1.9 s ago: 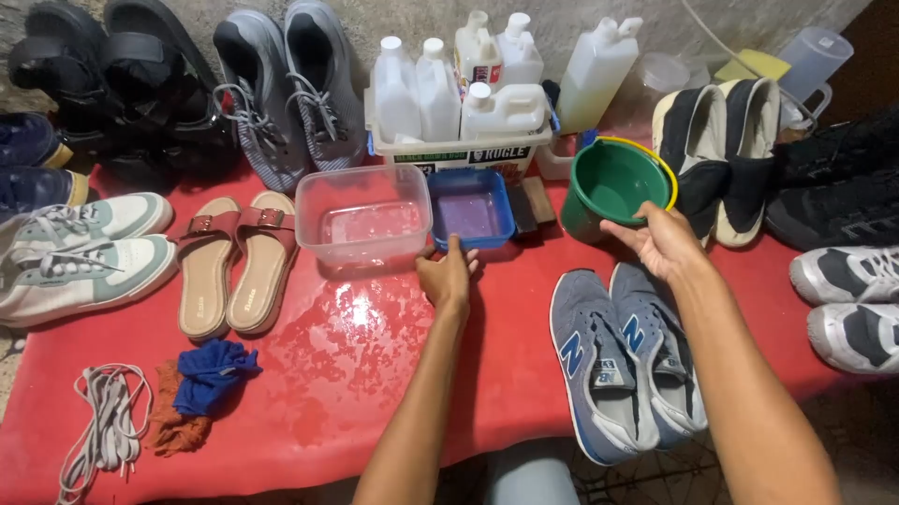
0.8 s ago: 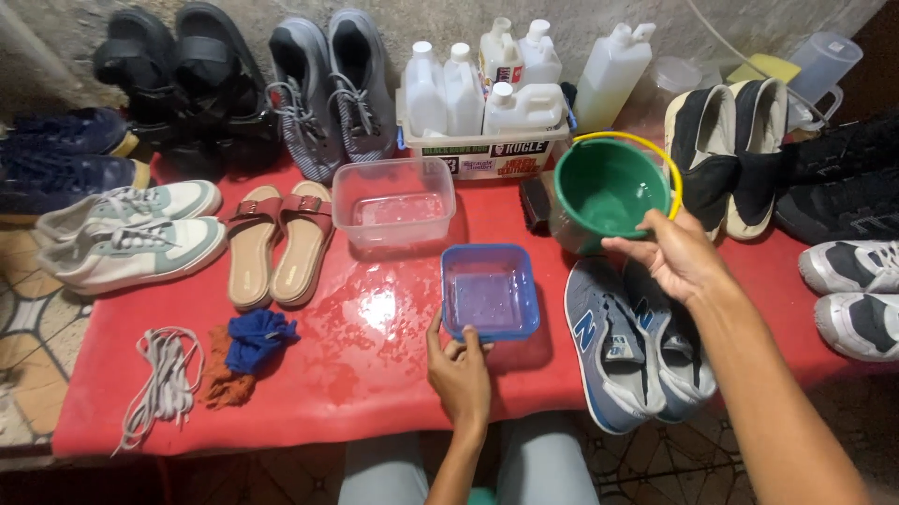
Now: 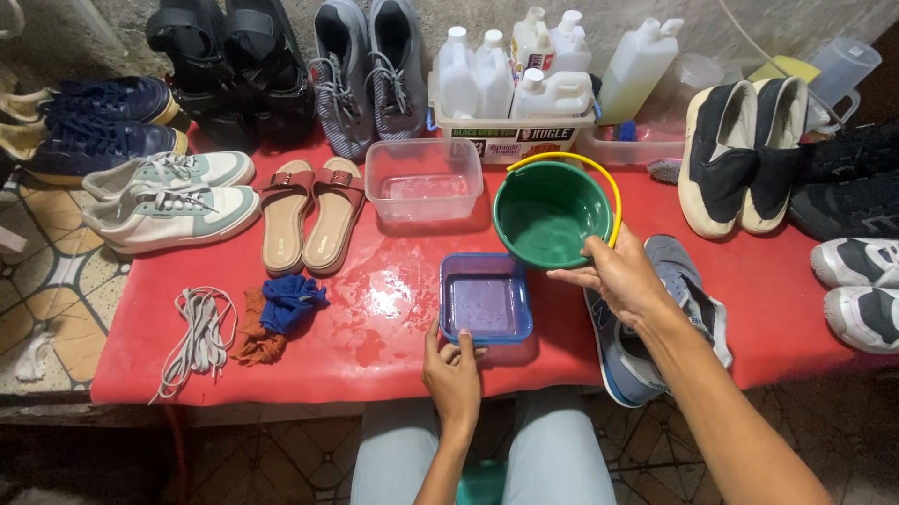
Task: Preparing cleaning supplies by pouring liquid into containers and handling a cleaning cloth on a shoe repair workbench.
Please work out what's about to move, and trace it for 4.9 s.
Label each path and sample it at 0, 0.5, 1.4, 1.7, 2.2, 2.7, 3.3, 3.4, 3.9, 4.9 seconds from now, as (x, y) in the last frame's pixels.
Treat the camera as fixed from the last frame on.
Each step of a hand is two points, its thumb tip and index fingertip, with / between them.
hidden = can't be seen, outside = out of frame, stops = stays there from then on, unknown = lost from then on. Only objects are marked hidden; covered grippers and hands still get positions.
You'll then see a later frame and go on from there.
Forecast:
green bucket with yellow handle: (552, 212) (543, 214) (540, 212) (538, 212) (534, 214) (531, 215) stops
right hand: (586, 243)/(582, 233) (579, 243)/(575, 214) (575, 240)/(575, 202) (571, 244)/(573, 199) (568, 242)/(570, 197) (565, 242)/(570, 193) stops

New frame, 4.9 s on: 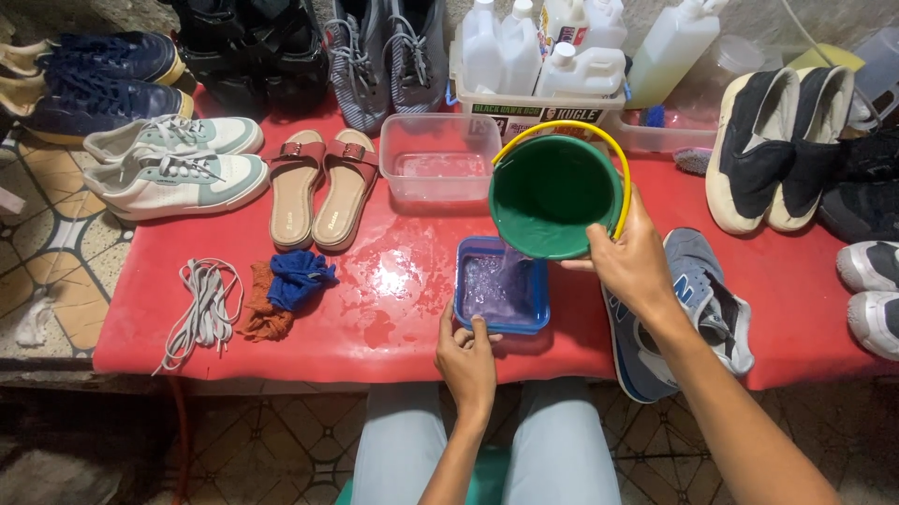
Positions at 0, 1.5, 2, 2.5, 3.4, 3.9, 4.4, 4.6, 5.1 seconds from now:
green bucket with yellow handle: (555, 196) (854, 294) (821, 295) (789, 297) (573, 160) (537, 144) (508, 144) (503, 140) (500, 141)
blue square plastic container: (501, 286) (549, 230) (554, 191) (537, 215) stops
clear rectangular plastic container: (440, 159) (440, 159) (440, 159) (444, 152) (446, 212) (449, 226) stops
left hand: (476, 320)/(453, 298) (518, 257)/(509, 238) (532, 210)/(503, 206) (437, 161)/(394, 189) (439, 234)/(395, 241) (406, 250)/(378, 258) (393, 242)/(391, 241) stops
right hand: (594, 228)/(600, 173) outside/(855, 371) unknown

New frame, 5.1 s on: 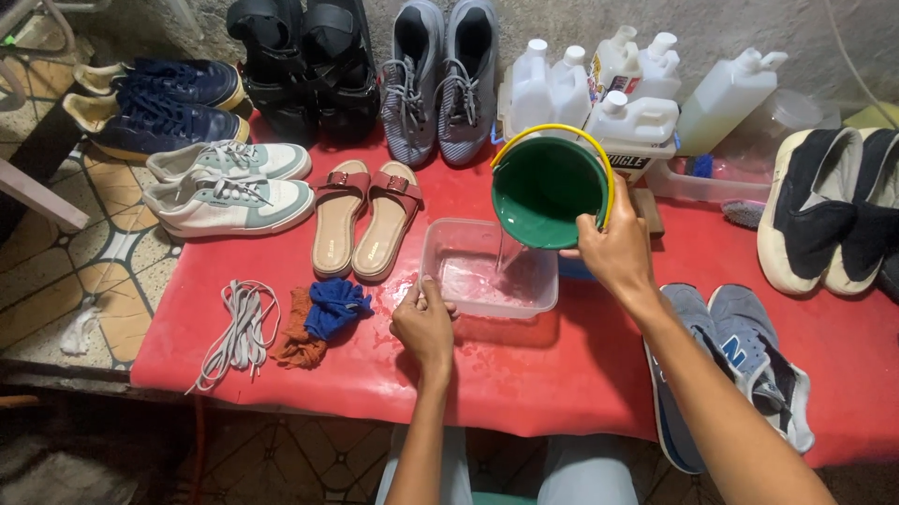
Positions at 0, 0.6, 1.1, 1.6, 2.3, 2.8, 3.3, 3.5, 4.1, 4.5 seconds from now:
green bucket with yellow handle: (549, 191) (537, 193) (530, 195) (514, 199) (503, 211) (506, 213) (729, 168) (757, 211) (741, 222) (741, 222)
clear rectangular plastic container: (489, 268) (488, 268) (488, 267) (488, 270) (488, 271) (488, 271) (491, 267) (489, 267) (492, 268) (481, 246)
left hand: (430, 284)/(425, 280) (430, 284)/(425, 279) (432, 285)/(425, 279) (430, 283)/(424, 277) (431, 284)/(425, 279) (432, 283)/(428, 278) (434, 284)/(429, 278) (436, 281)/(431, 277) (481, 318)/(422, 262) (465, 289)/(433, 269)
right hand: (591, 222)/(594, 164) (578, 227)/(580, 170) (563, 233)/(566, 171) (552, 256)/(534, 215) (548, 260)/(525, 232) (548, 265)/(528, 231) (747, 218)/(769, 193) (780, 237)/(790, 223) (637, 308)/(652, 276) (525, 295)/(528, 283)

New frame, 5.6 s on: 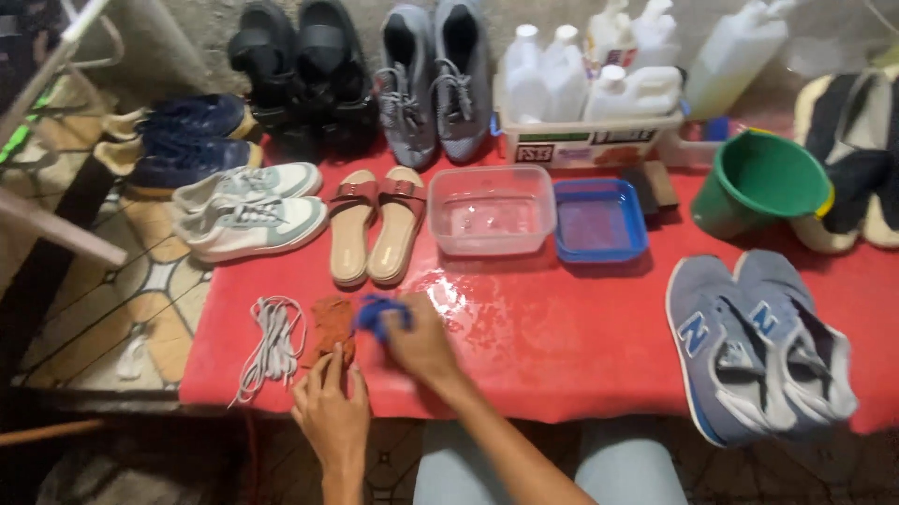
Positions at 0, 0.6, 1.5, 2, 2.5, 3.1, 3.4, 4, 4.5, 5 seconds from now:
blue cloth: (379, 316) (555, 304) (589, 328) (559, 339) (585, 312) (571, 327) (587, 361) (576, 365) (560, 314) (551, 306)
left hand: (354, 370)/(338, 347) (366, 373)/(342, 346) (370, 364)/(337, 336) (555, 323)/(554, 308) (537, 280)/(518, 277) (572, 352)/(574, 340) (596, 363)/(574, 341) (563, 352)/(573, 363) (490, 304)/(480, 278) (478, 387)/(484, 345)
right hand: (396, 313)/(396, 306) (543, 320)/(554, 293) (584, 337)/(593, 322) (577, 325)/(579, 304) (612, 303)/(600, 296) (608, 342)/(586, 316) (602, 326)/(598, 319) (565, 327)/(568, 328) (644, 271)/(631, 232) (646, 363)/(638, 352)

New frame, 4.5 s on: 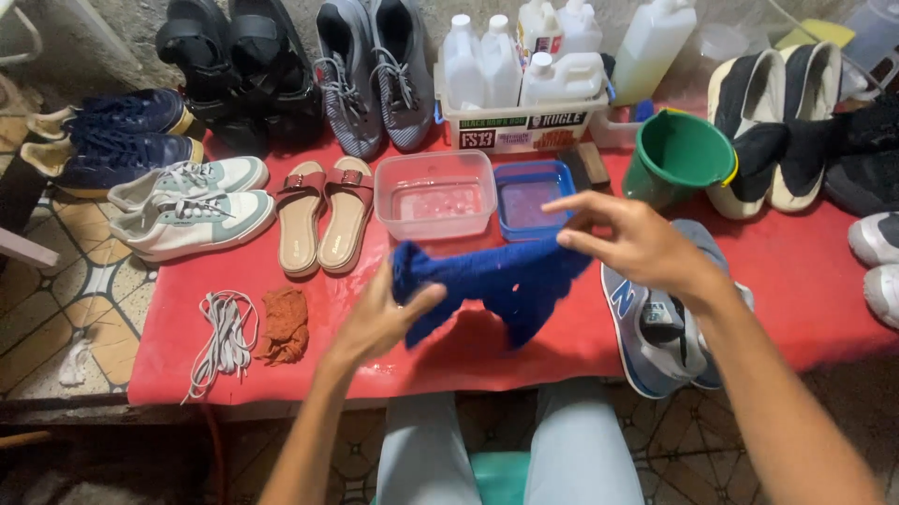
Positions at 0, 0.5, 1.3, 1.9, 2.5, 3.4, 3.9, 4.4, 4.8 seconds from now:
blue cloth: (492, 283) (487, 279) (497, 311) (458, 293) (458, 302) (483, 316) (450, 289) (458, 324) (479, 334)
left hand: (425, 278)/(418, 256) (423, 360)/(427, 320) (496, 326)/(482, 293) (463, 298)/(443, 266) (493, 353)/(489, 340) (406, 334)/(397, 309) (441, 295)/(449, 294) (443, 310)/(447, 287) (472, 323)/(466, 311)
right hand: (560, 238)/(547, 203) (571, 323)/(565, 314) (497, 333)/(497, 290) (461, 306)/(461, 265) (476, 262)/(469, 239) (554, 301)/(565, 287) (459, 305)/(449, 282) (476, 325)/(466, 301) (508, 319)/(502, 311)

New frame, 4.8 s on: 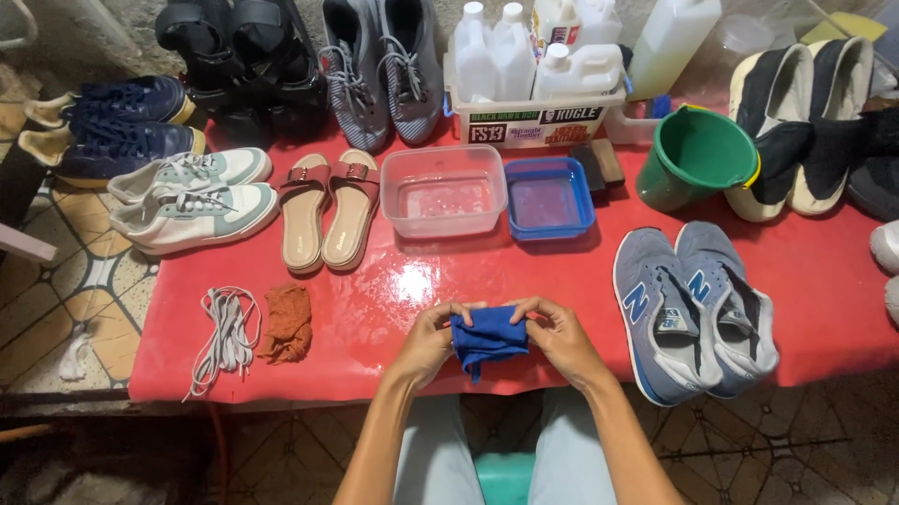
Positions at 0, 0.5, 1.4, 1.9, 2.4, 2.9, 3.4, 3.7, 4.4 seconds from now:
blue cloth: (487, 337) (345, 306) (336, 311) stops
white plastic jug with handle: (577, 73) (577, 73) (569, 63) (572, 44) (565, 156) (521, 301) (515, 305) stops
left hand: (481, 326)/(475, 313) (348, 309)/(329, 315) (420, 303)/(400, 289) (417, 302)/(397, 288) (413, 306)/(398, 295) (416, 311)/(399, 298) (521, 312)/(478, 248) (519, 305)/(486, 254) (517, 304)/(486, 257)
right hand: (518, 322)/(512, 314) (476, 331)/(454, 308) (596, 64)/(599, 45) (615, 20)/(624, 9) (598, 133)/(614, 117) (550, 281)/(545, 255) (485, 285)/(500, 254) (491, 288)/(489, 267) (491, 274)/(499, 257)

